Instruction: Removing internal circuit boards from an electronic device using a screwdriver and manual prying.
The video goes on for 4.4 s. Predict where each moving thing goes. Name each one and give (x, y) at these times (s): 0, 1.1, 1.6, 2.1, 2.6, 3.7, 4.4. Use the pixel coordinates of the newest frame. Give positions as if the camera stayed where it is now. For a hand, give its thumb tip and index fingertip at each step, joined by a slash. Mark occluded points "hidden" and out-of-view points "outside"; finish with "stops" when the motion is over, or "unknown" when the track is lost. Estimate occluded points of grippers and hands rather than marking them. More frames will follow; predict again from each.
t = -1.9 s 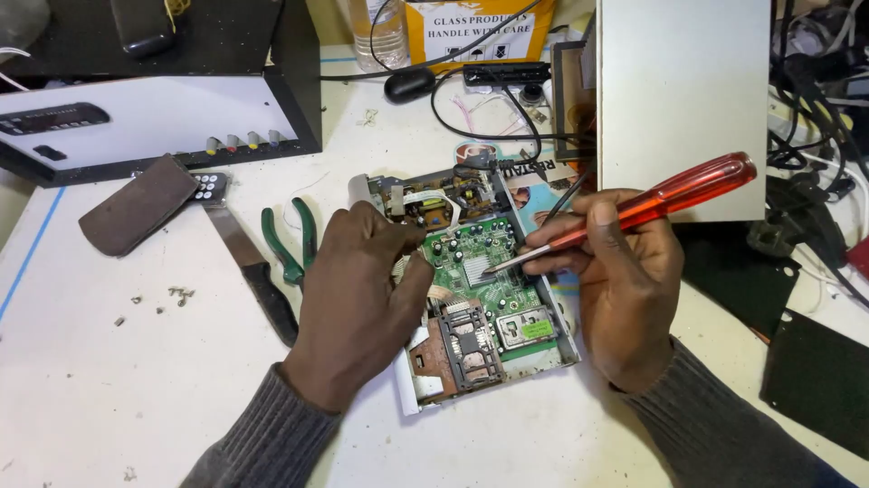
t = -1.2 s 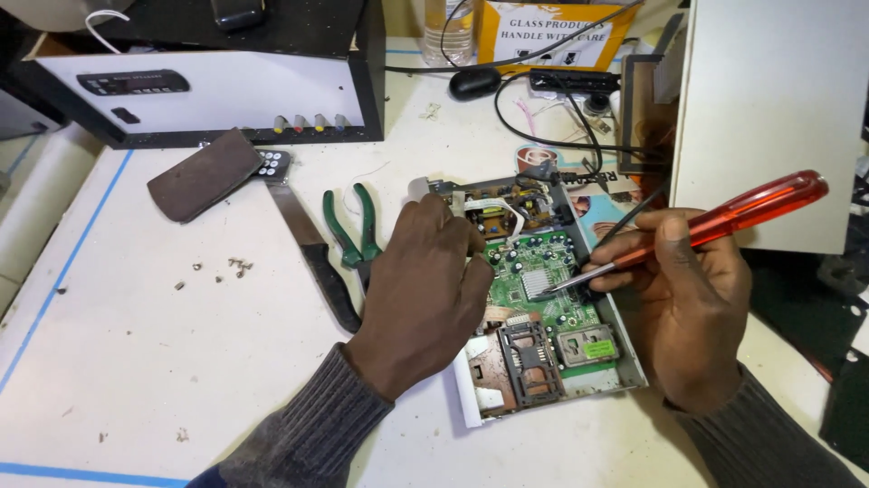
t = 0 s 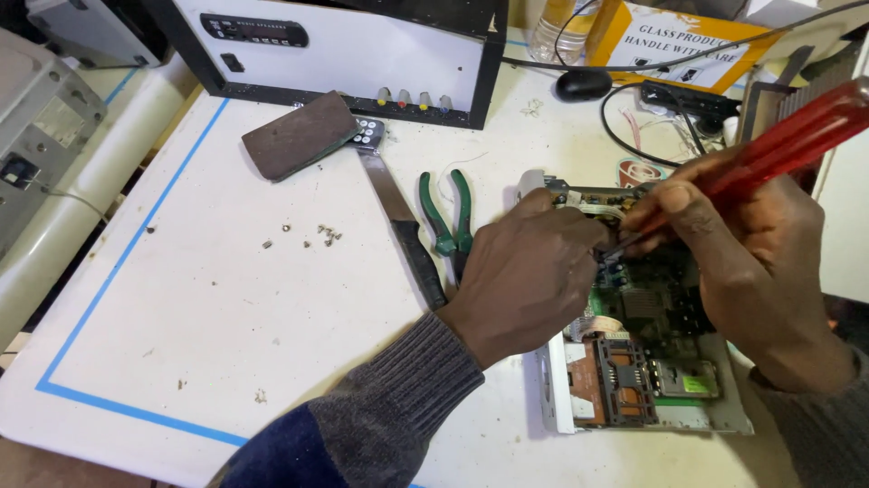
red-handled screwdriver: (726, 183) (674, 163) (705, 160) (681, 157) (685, 162) (725, 152) (749, 153)
open metal set-top box with circuit boards: (627, 309) (644, 317) (650, 319) (638, 319) stops
left hand: (575, 253)/(585, 268) (614, 247)/(595, 254) (621, 247)/(616, 249) (583, 264)/(603, 251) (592, 275)/(609, 255) stops
right hand: (670, 183)/(654, 192) (610, 250)/(633, 220) (630, 219)/(632, 200) (632, 228)/(682, 188) (640, 230)/(651, 189) (662, 212)/(682, 153) (681, 206)/(691, 133)

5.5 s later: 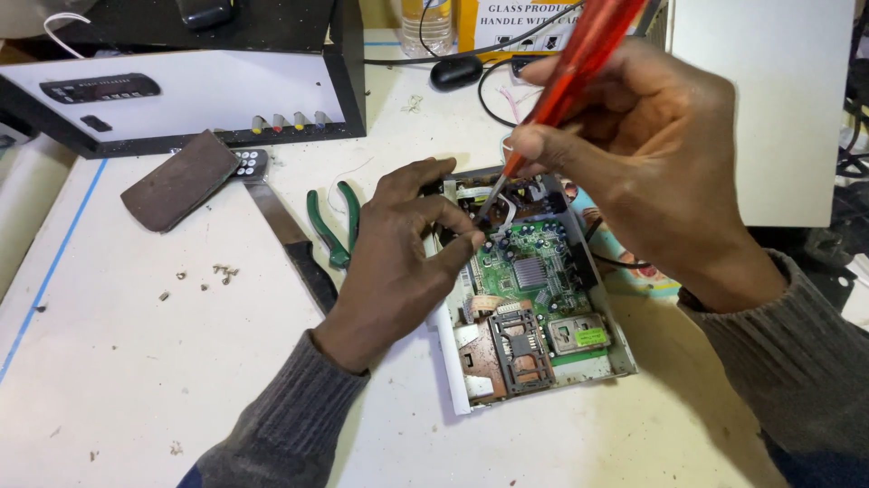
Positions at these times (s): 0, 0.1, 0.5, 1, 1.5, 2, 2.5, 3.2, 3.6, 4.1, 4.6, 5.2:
red-handled screwdriver: (568, 79) (624, 82) (685, 138) (609, 204) (706, 197) (695, 212) (648, 227) (684, 211) (697, 219) (699, 213) (654, 217) (612, 257)
open metal set-top box with circuit boards: (519, 286) (518, 285) (518, 285) (517, 282) (505, 241) (520, 217) (467, 212) (459, 192) (462, 191) (465, 189) (433, 187) (433, 194)
left hand: (482, 239)/(478, 245) (440, 220)/(441, 224) (203, 264)/(226, 270) (477, 261)/(429, 204) (429, 231)/(424, 198) (425, 194)/(446, 172) (482, 272)/(479, 204) (460, 256)/(446, 176) (466, 255)/(451, 175) (474, 254)/(460, 178) (463, 240)/(459, 181) (465, 261)/(478, 220)
right hand: (512, 138)/(534, 73) (567, 116)/(591, 65) (646, 155)/(653, 124) (588, 221)/(587, 241) (676, 181)/(643, 202) (670, 204)/(627, 213) (669, 185)/(615, 238) (776, 215)/(773, 201) (790, 207)/(769, 212) (765, 202)/(773, 201) (672, 218)/(654, 200) (604, 282)/(561, 240)

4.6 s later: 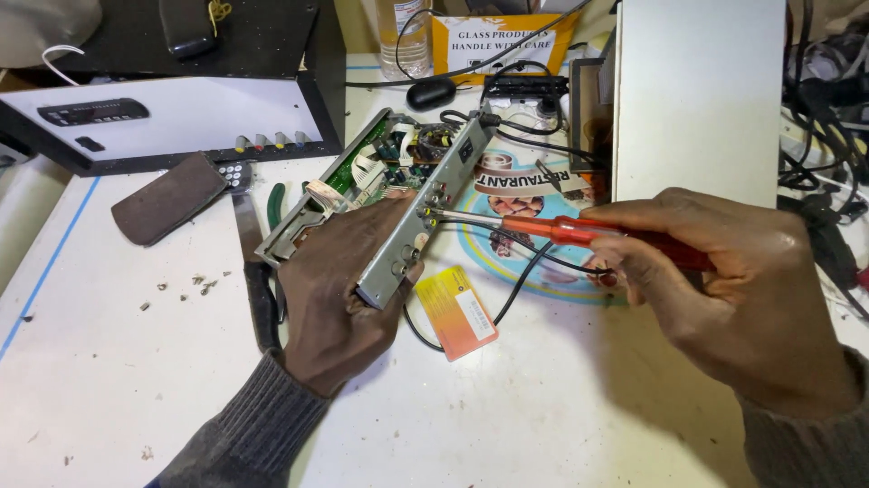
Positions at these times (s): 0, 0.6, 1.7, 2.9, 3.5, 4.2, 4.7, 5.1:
red-handled screwdriver: (587, 233) (561, 270) (571, 229) (572, 231) (572, 242) (588, 216) (583, 226) (576, 223)
left hand: (416, 255)/(411, 200) (423, 275)/(434, 236) (427, 261)/(411, 203) (441, 277)/(425, 216) (442, 274)/(425, 215) (440, 265)/(424, 205) stops
right hand: (601, 234)/(588, 217) (553, 294)/(515, 255) (612, 249)/(590, 249) (597, 238)/(588, 221) (586, 257)/(587, 250) (603, 245)/(635, 194) (634, 210)/(606, 205) (614, 231)/(629, 210)

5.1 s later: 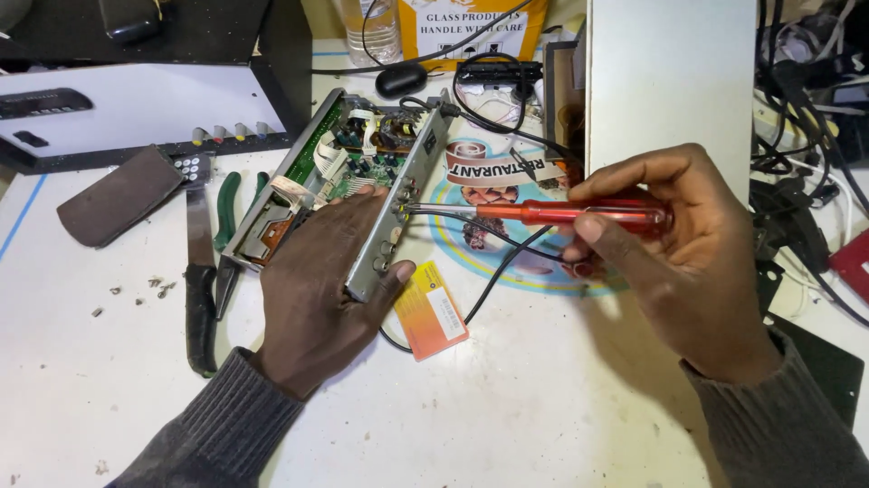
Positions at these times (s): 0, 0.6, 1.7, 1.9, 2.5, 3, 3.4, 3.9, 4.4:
red-handled screwdriver: (550, 213) (573, 206) (515, 248) (533, 231) (532, 228) (550, 207) (582, 208) (564, 234) (562, 234)
open metal set-top box with circuit boards: (342, 194) (349, 202) (351, 208) (351, 208) (351, 208) (355, 205) (336, 203) (356, 202) (357, 204)
left hand: (408, 260)/(390, 197) (419, 295)/(401, 214) (351, 278)/(344, 274) (288, 257)/(277, 258) (336, 283)/(341, 277) (415, 283)/(382, 234) (390, 259)/(373, 254) (382, 259)/(367, 251) (381, 261)/(368, 251)
right hand: (588, 220)/(604, 198) (619, 205)/(619, 185) (562, 249)/(561, 226) (582, 234)/(580, 217) (579, 234)/(577, 217) (568, 230)/(581, 195) (626, 194)/(625, 196) (618, 228)/(614, 231) (611, 227)/(606, 232)

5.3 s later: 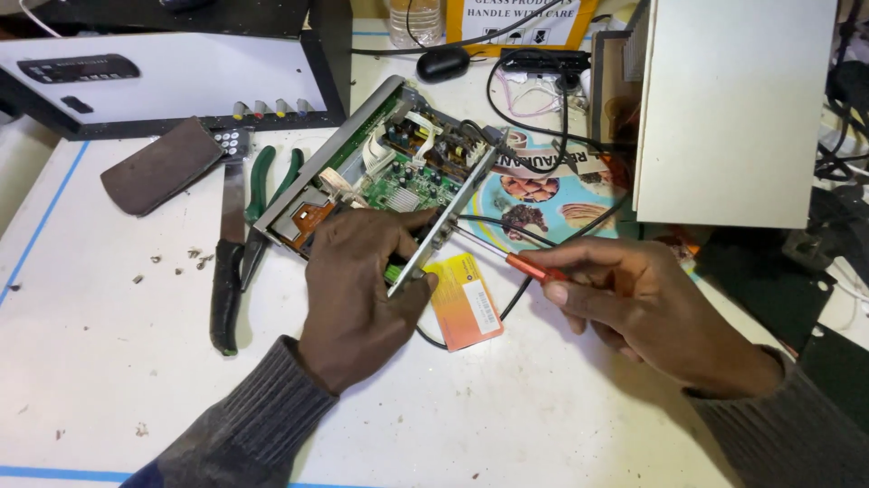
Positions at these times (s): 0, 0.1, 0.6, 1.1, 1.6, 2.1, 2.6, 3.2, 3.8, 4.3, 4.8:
red-handled screwdriver: (546, 275) (551, 275) (550, 256) (578, 239) (575, 235) (581, 219) (583, 212) (585, 214) (600, 210) (587, 221) (593, 223)
open metal set-top box with circuit boards: (388, 190) (386, 192) (388, 192) (372, 188) (370, 187) (371, 189) (373, 185) (376, 182) stops
left hand: (427, 283)/(410, 275) (427, 284)/(410, 274) (432, 283)/(416, 270) (431, 269)/(409, 260) (432, 267)/(408, 260) (433, 270)/(412, 263) (437, 256)/(415, 256) (438, 251)/(419, 250) (439, 249)/(425, 245) (439, 254)/(420, 254) (437, 259)/(419, 253)
right hand: (548, 288)/(519, 261) (541, 299)/(525, 256) (577, 258)/(549, 261) (647, 214)/(610, 204) (592, 250)/(607, 237) (616, 244)/(630, 239) (621, 233)/(636, 221) (627, 210)/(618, 202) (630, 237)/(645, 211) (648, 202)/(622, 212) (615, 237)/(618, 215)

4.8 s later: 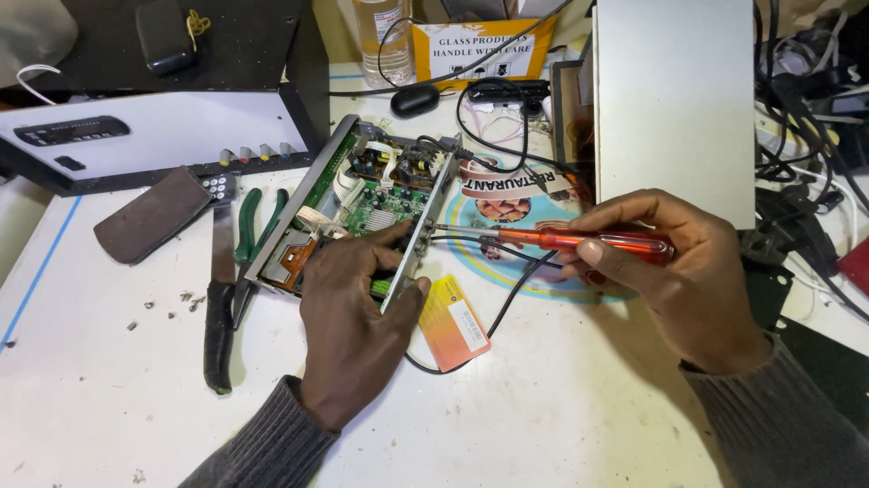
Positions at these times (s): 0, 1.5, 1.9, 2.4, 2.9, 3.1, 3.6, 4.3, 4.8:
red-handled screwdriver: (559, 240) (593, 228) (590, 228) (565, 231) (574, 228) (570, 235) (610, 237) (629, 265) (594, 326)
open metal set-top box with circuit boards: (360, 214) (381, 221) (381, 221) (381, 221) (387, 222) (388, 230) (371, 218) (381, 229) (415, 251)
left hand: (418, 284)/(400, 280) (460, 259)/(482, 261) (133, 316)/(134, 313) (199, 296)/(194, 291) (367, 210)/(312, 178) (368, 220)/(322, 199) (323, 200)/(295, 186) (333, 205)/(317, 193) (345, 217)/(340, 185)
right hand: (580, 252)/(582, 231) (619, 225)/(629, 215) (630, 228)/(627, 216) (597, 243)/(603, 226) (601, 257)/(606, 228) (597, 260)/(598, 234) (664, 238)/(676, 204) (683, 222)/(701, 183) (564, 254)/(557, 219)

